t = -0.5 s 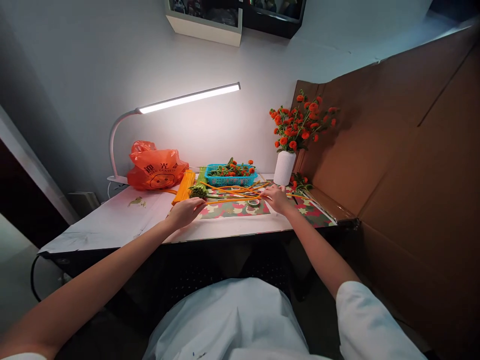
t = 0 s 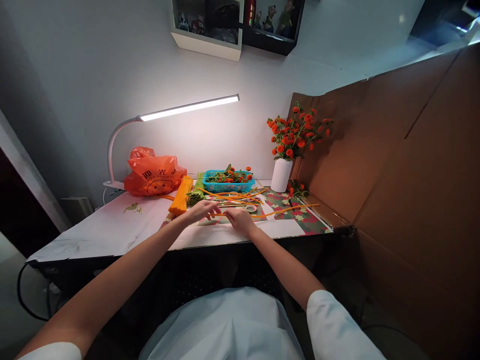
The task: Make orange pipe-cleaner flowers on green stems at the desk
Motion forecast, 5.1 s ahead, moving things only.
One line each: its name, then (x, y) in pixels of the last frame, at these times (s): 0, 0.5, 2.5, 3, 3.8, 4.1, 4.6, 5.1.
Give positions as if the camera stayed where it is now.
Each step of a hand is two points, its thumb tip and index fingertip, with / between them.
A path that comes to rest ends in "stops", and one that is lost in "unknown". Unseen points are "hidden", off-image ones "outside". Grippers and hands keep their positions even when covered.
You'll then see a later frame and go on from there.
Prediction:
thin wooden stick: hidden hidden (237, 227) (225, 194) (239, 228) (236, 217) (231, 198) (239, 222)
left hand: (221, 205)/(219, 214) (222, 207)/(221, 211) (225, 211)/(224, 214) (215, 205)/(213, 206) (218, 220)/(216, 218) (217, 219)/(218, 219) (215, 207)/(215, 207) (220, 225)/(217, 228)
right hand: (225, 215)/(222, 216) (235, 208)/(233, 210) (230, 207)/(230, 209) (219, 207)/(219, 211) (223, 215)/(234, 217) (217, 214)/(222, 221) (218, 215)/(232, 219) (217, 218)/(229, 222)

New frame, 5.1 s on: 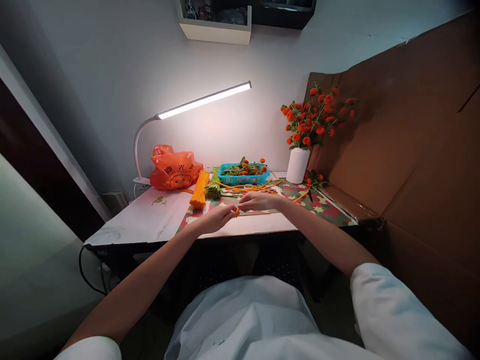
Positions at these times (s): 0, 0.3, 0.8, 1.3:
long orange pipe cleaner: (285, 202) (283, 212) (291, 207) (275, 210)
thin wooden stick: (257, 213) (248, 200) (261, 226) (248, 202)
left hand: (238, 216)/(236, 219) (234, 203)/(232, 212) (241, 222)/(237, 229) (233, 207)/(231, 217)
right hand: (236, 209)/(247, 213) (237, 208)/(245, 218) (244, 219)/(256, 218) (237, 213)/(244, 220)

